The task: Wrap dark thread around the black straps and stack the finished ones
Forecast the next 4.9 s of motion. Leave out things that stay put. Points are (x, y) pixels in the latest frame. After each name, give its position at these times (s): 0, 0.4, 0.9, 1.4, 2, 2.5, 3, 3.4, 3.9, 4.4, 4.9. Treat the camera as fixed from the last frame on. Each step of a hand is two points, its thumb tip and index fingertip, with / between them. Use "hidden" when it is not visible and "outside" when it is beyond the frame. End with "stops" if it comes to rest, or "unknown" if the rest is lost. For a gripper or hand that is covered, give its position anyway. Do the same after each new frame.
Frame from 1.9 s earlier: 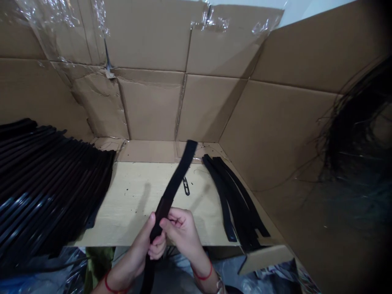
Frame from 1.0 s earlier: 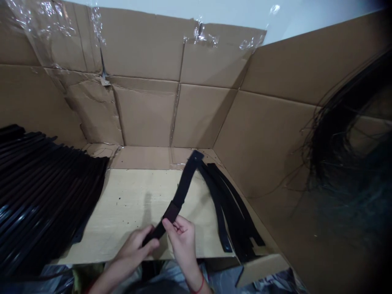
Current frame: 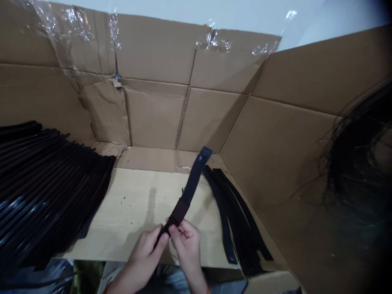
black curved strap with thread wrapping: (179, 212) (177, 217) (176, 216) (177, 210) (174, 215) (174, 207) (170, 199) (167, 217) (172, 205) (175, 210) (171, 209)
dark brown thread: (184, 262) (182, 261) hidden hidden (179, 272) (178, 273) (176, 273) (175, 274) (179, 273) (183, 272) (186, 271)
left hand: (164, 226)/(165, 232) (166, 230)/(167, 247) (165, 229)/(167, 244) (171, 210)/(170, 222) (161, 218)/(165, 243) (160, 215)/(161, 234) (156, 216)/(158, 230) (158, 219)/(158, 240) (167, 234)/(165, 232) (164, 221)/(161, 230) (161, 221)/(158, 235)
right hand: (171, 219)/(167, 217) (160, 228)/(161, 229) (166, 222)/(161, 222) (168, 221)/(164, 223) (157, 221)/(157, 226) (164, 218)/(162, 223) (161, 213)/(164, 221) (156, 227)/(150, 228) (162, 220)/(160, 217) (164, 219)/(160, 224) (166, 218)/(167, 224)

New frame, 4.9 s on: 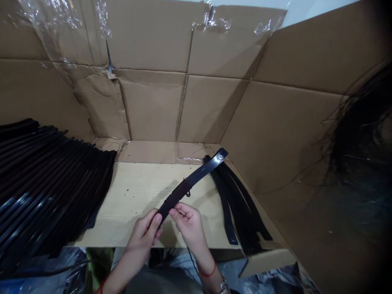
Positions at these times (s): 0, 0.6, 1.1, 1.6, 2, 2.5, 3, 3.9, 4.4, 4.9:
black curved strap with thread wrapping: (173, 199) (175, 201) (173, 198) (173, 202) (170, 196) (171, 203) (161, 204) (161, 208) (171, 205) (180, 209)
dark brown thread: (190, 256) (183, 244) (183, 249) (183, 255) (187, 251) (186, 249) hidden hidden hidden (189, 253)
left hand: (163, 212)/(162, 224) (163, 210)/(165, 229) (166, 214)/(169, 230) (165, 210)/(165, 227) (162, 204)/(165, 228) (162, 207)/(162, 231) (155, 210)/(159, 231) (153, 215)/(157, 239) (162, 216)/(166, 235) (168, 213)/(168, 230)
right hand: (169, 208)/(169, 214) (170, 209)/(165, 202) (166, 208)/(167, 218) (161, 210)/(161, 213) (164, 210)/(161, 210) (165, 212)/(162, 213) (157, 208)/(158, 218) (159, 209)/(166, 226) (169, 211)/(164, 206) (174, 213)/(168, 212)

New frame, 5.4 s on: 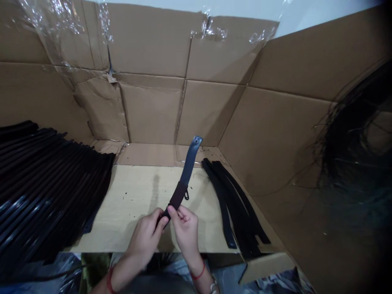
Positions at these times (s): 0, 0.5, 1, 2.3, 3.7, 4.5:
black curved strap with thread wrapping: (176, 198) (175, 206) (178, 209) (176, 214) (172, 204) (173, 205)
left hand: (166, 217)/(165, 227) (163, 214)/(166, 230) (167, 218)/(171, 232) (167, 220)/(165, 241) (160, 211)/(163, 230) (163, 212)/(167, 236)
right hand: (170, 209)/(168, 217) (167, 211)/(168, 220) (168, 214)/(171, 223) (172, 215)/(168, 221) (166, 217)/(165, 222) (166, 220)/(162, 221)

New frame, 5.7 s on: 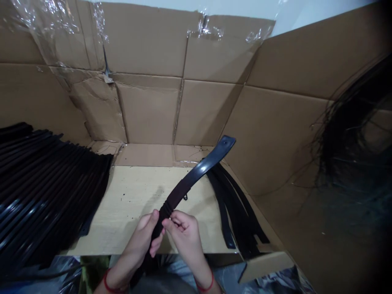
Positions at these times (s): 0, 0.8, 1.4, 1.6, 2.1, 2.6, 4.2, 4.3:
black curved strap with thread wrapping: (170, 204) (163, 207) (166, 214) (171, 212) (168, 213) (168, 207) (120, 160) (125, 170)
left hand: (159, 208)/(163, 228) (155, 216)/(156, 242) (160, 223)/(164, 246) (164, 218)/(163, 245) (161, 220)/(164, 248) (159, 218)/(165, 242) (112, 179)/(123, 201) (118, 185)/(125, 207)
right hand: (159, 219)/(167, 227) (158, 222)/(166, 229) (161, 226)/(172, 236) (166, 221)/(175, 233) (165, 218)/(173, 232) (168, 218)/(161, 219) unknown

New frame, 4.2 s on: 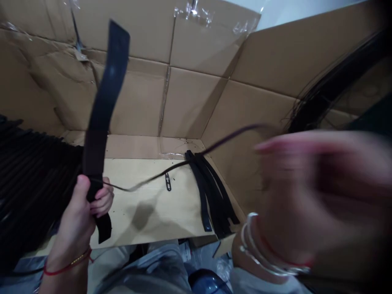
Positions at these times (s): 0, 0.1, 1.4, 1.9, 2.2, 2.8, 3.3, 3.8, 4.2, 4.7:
black curved strap with thread wrapping: (95, 151) (102, 162) (141, 193) (149, 190) (157, 191) (161, 190) (160, 185) (160, 189) (165, 191) (159, 190)
left hand: (86, 172)/(101, 195) (93, 178)/(103, 200) (131, 201)/(135, 221) (147, 204)/(146, 217) (149, 203)/(148, 218) (147, 198)/(147, 217) (149, 204)/(148, 218) (149, 203)/(148, 222) (150, 204)/(150, 215) (148, 204)/(151, 222)

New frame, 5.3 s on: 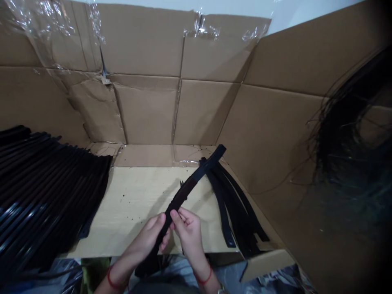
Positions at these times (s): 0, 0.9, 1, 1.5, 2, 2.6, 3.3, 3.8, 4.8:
black curved strap with thread wrapping: (175, 204) (171, 198) (172, 207) (182, 200) (176, 206) (182, 208) (167, 204) (170, 211) (168, 209)
dark brown thread: hidden hidden hidden hidden (179, 259) (176, 257) (172, 255) (176, 258) hidden
left hand: (166, 216)/(169, 231) (163, 214)/(166, 235) (163, 214)/(165, 232) (169, 217)/(168, 228) (162, 217)/(167, 232) (164, 221)/(165, 223) (162, 219)/(166, 233) (161, 219)/(165, 241) (161, 218)/(161, 245)
right hand: (170, 214)/(170, 227) (165, 215)/(167, 227) (164, 222)/(164, 230) (170, 217)/(167, 219) (162, 228)/(161, 229) (166, 220)/(162, 217) (163, 217)/(159, 219) (159, 222)/(158, 226) (159, 220)/(163, 235)

